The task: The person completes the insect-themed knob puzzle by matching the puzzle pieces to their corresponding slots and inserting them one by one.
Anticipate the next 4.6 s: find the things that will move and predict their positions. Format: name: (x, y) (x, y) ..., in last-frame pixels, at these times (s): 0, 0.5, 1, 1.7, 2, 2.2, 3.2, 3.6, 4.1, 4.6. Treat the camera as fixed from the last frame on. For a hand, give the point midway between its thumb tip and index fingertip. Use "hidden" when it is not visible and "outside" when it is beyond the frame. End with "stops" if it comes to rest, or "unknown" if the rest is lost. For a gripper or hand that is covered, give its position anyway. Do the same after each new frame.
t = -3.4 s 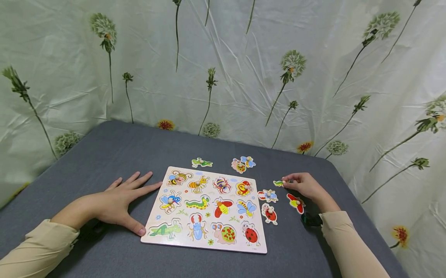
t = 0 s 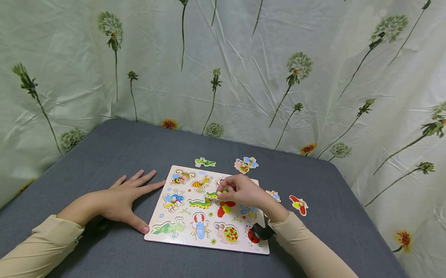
green caterpillar puzzle piece: (217, 196) (205, 201) (199, 204) stops
right hand: (215, 198) (204, 203) (199, 206) (199, 207) (198, 206) (198, 206) (228, 198) (254, 201) (277, 205) (293, 204)

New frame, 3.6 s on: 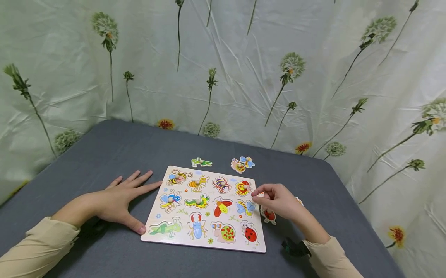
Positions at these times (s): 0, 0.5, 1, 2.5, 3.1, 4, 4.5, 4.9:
red-winged firefly puzzle piece: (299, 201) (296, 202) (294, 202) (295, 206) stops
right hand: (250, 200) (273, 204) (288, 202) (295, 208) (296, 208) (296, 209) (292, 210) (292, 209)

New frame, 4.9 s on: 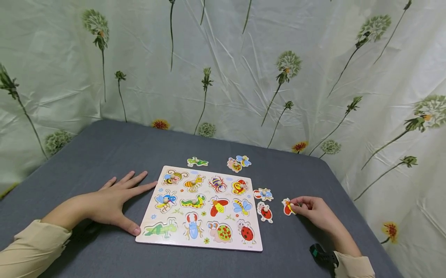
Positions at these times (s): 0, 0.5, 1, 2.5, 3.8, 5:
red-winged firefly puzzle piece: (289, 206) (289, 203) (281, 196) (256, 187) (231, 198) (219, 205)
right hand: (288, 208) (288, 204) (280, 196) (254, 186) (229, 198) (217, 206)

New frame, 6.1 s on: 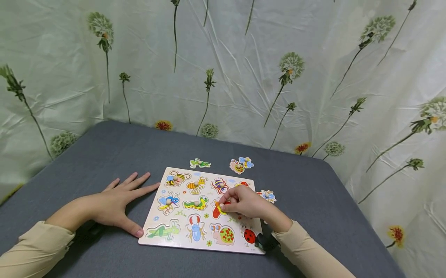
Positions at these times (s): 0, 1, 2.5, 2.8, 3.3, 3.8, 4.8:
blue-winged dragonfly puzzle piece: (246, 162) (246, 162) (245, 162) (246, 162) (246, 162) (247, 165) (253, 167)
right hand: (219, 211) (224, 197) (247, 162) (246, 160) (245, 161) (245, 164) (254, 167)

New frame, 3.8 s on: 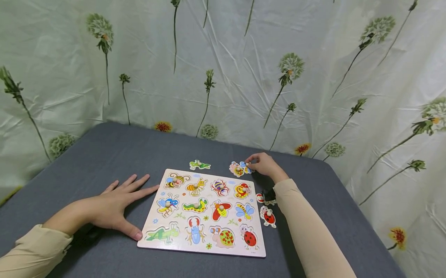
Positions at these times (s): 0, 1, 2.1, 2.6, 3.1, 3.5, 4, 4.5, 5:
blue-winged dragonfly puzzle piece: (247, 167) (253, 169) (254, 170) (255, 170) (257, 172) (259, 173) (261, 175) (259, 180) (256, 186)
right hand: (245, 165) (255, 168) (255, 170) (257, 170) (259, 172) (259, 174) (262, 177) (261, 182) (257, 188)

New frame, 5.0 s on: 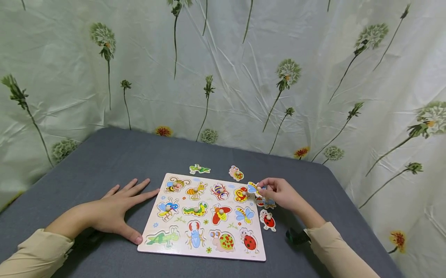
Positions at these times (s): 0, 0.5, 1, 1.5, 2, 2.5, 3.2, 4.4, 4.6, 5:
blue-winged dragonfly puzzle piece: (255, 189) (253, 196) (247, 207) (245, 213) stops
right hand: (257, 191) (254, 197) (250, 208) (247, 214) (245, 216) (244, 217) (245, 218) (245, 217) (243, 211) (232, 199)

